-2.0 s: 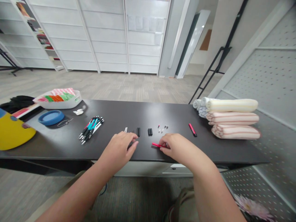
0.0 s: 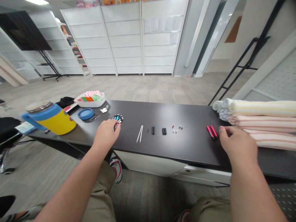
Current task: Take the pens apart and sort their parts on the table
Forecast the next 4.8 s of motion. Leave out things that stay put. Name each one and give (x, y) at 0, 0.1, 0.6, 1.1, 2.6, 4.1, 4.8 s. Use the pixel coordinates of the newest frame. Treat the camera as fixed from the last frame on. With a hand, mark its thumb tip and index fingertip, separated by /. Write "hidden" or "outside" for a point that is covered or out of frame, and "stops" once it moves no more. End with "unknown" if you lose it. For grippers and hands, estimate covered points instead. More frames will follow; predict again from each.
teal pen with black grip: hidden hidden hidden (127, 118) (160, 147) (156, 147) (158, 145)
left hand: (120, 125)/(119, 125) (118, 125)/(115, 125) (118, 128)/(115, 128) (124, 123)/(124, 121) (118, 125)/(115, 117) (149, 151)/(141, 149) (147, 146)/(144, 146)
right hand: (221, 128)/(220, 131) (217, 127)/(216, 130) (209, 127)/(207, 128) (202, 128)/(199, 128) (163, 148)/(164, 150) stops

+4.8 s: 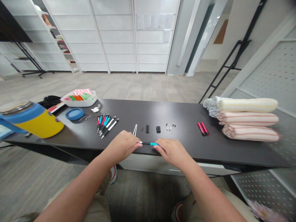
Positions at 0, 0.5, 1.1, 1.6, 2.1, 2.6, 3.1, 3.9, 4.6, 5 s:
small silver pen tip: (141, 142) hidden hidden hidden hidden hidden (153, 142) (152, 143) (176, 129) (178, 128)
left hand: (141, 145)/(139, 145) (147, 144)/(151, 147) (150, 148)/(144, 148) (149, 148)/(144, 147) stops
right hand: (155, 147)/(157, 148) (154, 145)/(151, 145) (154, 144)/(156, 152) (153, 144)/(152, 149) (154, 144)/(151, 146) (154, 143)/(151, 146) (153, 144)/(151, 143) (154, 143)/(151, 144) (178, 131)/(177, 131) (180, 129)/(179, 128)

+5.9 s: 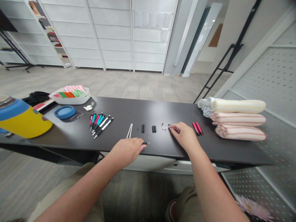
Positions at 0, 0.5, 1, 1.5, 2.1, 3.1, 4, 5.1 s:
pink pen barrel with black end: (199, 128) (199, 128) (199, 128) (199, 127) (199, 121) (141, 131) stops
teal pen with black grip: (144, 143) (145, 144) (144, 144) (147, 143) (154, 142) (145, 136) stops
left hand: (144, 147)/(141, 146) (144, 147)/(141, 146) (144, 148)/(141, 146) (145, 148)/(146, 143) (152, 144)/(154, 141) (141, 125)/(138, 118) (138, 124)/(134, 122) (141, 129)/(134, 124)
right hand: (172, 129)/(170, 129) (171, 128)/(169, 127) (173, 127)/(172, 128) (201, 128)/(203, 129) (203, 125)/(202, 125) (148, 139)/(140, 145) (146, 141)/(144, 140) (152, 138)/(146, 135)

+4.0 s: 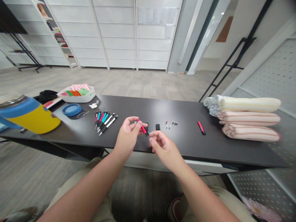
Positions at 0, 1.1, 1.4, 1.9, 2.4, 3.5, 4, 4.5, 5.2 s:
pink pen barrel with black end: (143, 129) (145, 129) (119, 118) (126, 131) (125, 131) hidden hidden (152, 140) (153, 142)
white ink refill: (133, 129) (133, 129) (133, 129) (132, 131) (129, 127) (152, 139) (158, 132) (158, 138) (157, 139)
left hand: (142, 122)/(138, 120) (145, 127)/(138, 122) (120, 114)/(119, 109) (132, 133)/(127, 135) (125, 131)/(123, 133) (149, 141)/(150, 139) (149, 137)/(151, 140) (153, 144)/(155, 144) (154, 145)/(156, 144)
right hand: (150, 139)/(148, 138) (156, 135)/(150, 133) (154, 136)/(150, 136) (149, 139)/(147, 141) (150, 140)/(147, 142) (158, 142)/(156, 141) (164, 139)/(165, 126) (157, 138)/(157, 139) (157, 139)/(156, 141)

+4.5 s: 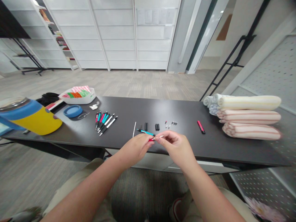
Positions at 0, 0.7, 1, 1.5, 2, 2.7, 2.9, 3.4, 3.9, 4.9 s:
pink pen barrel with black end: (151, 140) (152, 141) (148, 139) (142, 135) (142, 131) stops
white ink refill: (157, 138) (156, 138) (154, 136) (135, 119) (130, 121) (127, 121) (128, 121) (131, 121) stops
left hand: (152, 143)/(154, 144) (153, 144)/(155, 144) (153, 139)/(156, 141) (138, 124)/(142, 121) (138, 123)/(140, 123) (137, 122)/(135, 124) (137, 122)/(136, 124) stops
right hand: (156, 138)/(156, 139) (156, 138)/(155, 140) (155, 138)/(154, 135) (146, 143)/(145, 148) (151, 138)/(147, 146) (149, 139)/(147, 139) (150, 137)/(148, 140) (151, 136)/(149, 138) (150, 136)/(149, 140) (151, 135)/(150, 136)

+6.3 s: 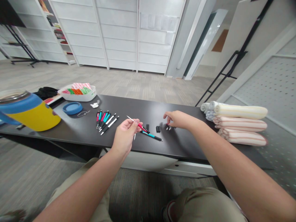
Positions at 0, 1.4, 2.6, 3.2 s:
pink pen barrel with black end: (143, 128) (153, 130) (154, 130) (152, 132)
white ink refill: (132, 120) (135, 120) (135, 131) (136, 124)
left hand: (140, 120)/(138, 122) (133, 114)/(135, 117) (132, 133)/(138, 133) (147, 134)/(149, 129)
right hand: (170, 124)/(164, 119) (159, 136)/(158, 136) stops

